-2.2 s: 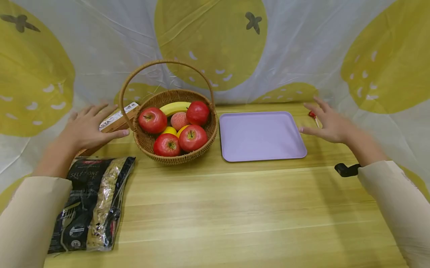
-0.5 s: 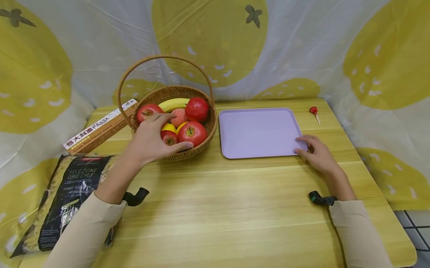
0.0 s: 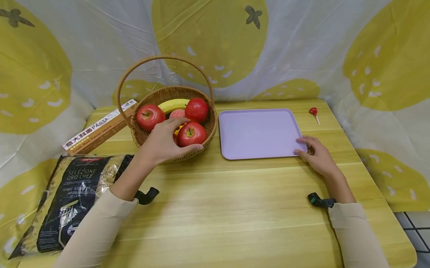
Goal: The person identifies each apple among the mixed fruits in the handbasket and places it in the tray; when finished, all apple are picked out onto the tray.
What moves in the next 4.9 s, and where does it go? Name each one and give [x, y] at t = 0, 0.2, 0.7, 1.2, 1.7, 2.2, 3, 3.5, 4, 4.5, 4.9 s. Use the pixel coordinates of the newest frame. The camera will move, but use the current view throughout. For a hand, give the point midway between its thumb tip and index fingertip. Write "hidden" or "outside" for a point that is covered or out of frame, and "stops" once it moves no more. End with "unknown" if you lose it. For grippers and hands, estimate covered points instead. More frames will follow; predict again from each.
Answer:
red apple: [191, 136] [191, 136] [192, 134] [193, 133] [192, 128] [207, 118] [250, 114] [248, 114] [243, 115] stops
left hand: [190, 134] [192, 132] [193, 130] [195, 130] [194, 124] [211, 112] [252, 108] [246, 110] [241, 111] stops

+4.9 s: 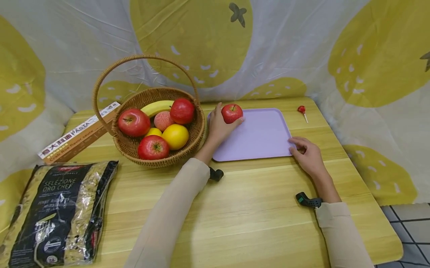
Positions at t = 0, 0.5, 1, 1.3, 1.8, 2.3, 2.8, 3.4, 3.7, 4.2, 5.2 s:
red apple: [153, 148] [153, 148] [153, 148] [153, 148] [153, 148] [153, 148] [154, 147] [152, 145] [151, 140] [154, 133] [221, 124]
left hand: [228, 109] [233, 116] [205, 118] [180, 117] [161, 135] [160, 138] [159, 145] [156, 144] [155, 136] [158, 126] [225, 120]

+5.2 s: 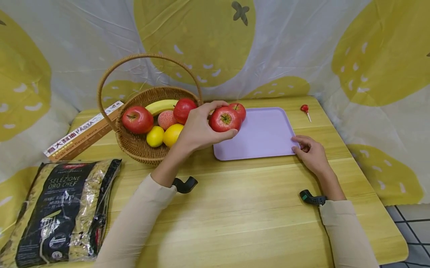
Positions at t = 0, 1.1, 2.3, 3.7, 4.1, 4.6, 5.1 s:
red apple: [225, 121] [259, 122] [262, 114] stops
left hand: [229, 118] [259, 115] [259, 108] [234, 122] [202, 119] [160, 113] [146, 114]

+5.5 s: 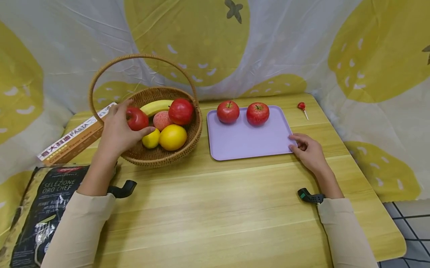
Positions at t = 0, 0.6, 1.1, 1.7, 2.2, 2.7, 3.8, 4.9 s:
red apple: [134, 121] [135, 121] [139, 119] [146, 118] [173, 120] [207, 125] [232, 132] [231, 136]
left hand: [138, 114] [135, 118] [140, 116] [147, 115] [177, 119] [212, 123] [231, 130] [228, 136]

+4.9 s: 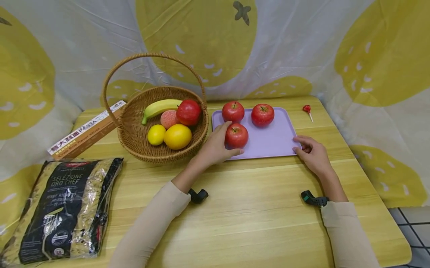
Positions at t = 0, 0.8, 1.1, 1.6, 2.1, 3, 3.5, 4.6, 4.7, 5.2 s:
red apple: [189, 112] [189, 112] [189, 112] [189, 112] [189, 112] [188, 112] [190, 114] [186, 112] [185, 112] [204, 112]
left hand: [233, 136] [211, 130] [193, 114] [184, 110] [185, 109] [185, 111] [186, 115] [188, 112] [187, 112] [206, 111]

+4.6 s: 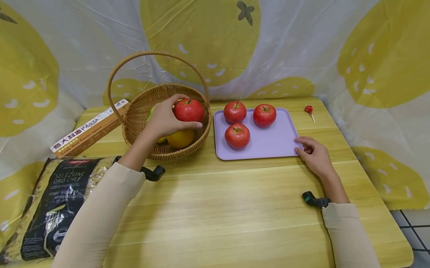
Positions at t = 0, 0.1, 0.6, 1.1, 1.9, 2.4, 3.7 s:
red apple: [189, 111] [188, 111] [207, 111] [241, 118] [269, 129] [276, 134] [270, 132]
left hand: [190, 111] [189, 111] [209, 111] [243, 116] [268, 127] [274, 130] [265, 134]

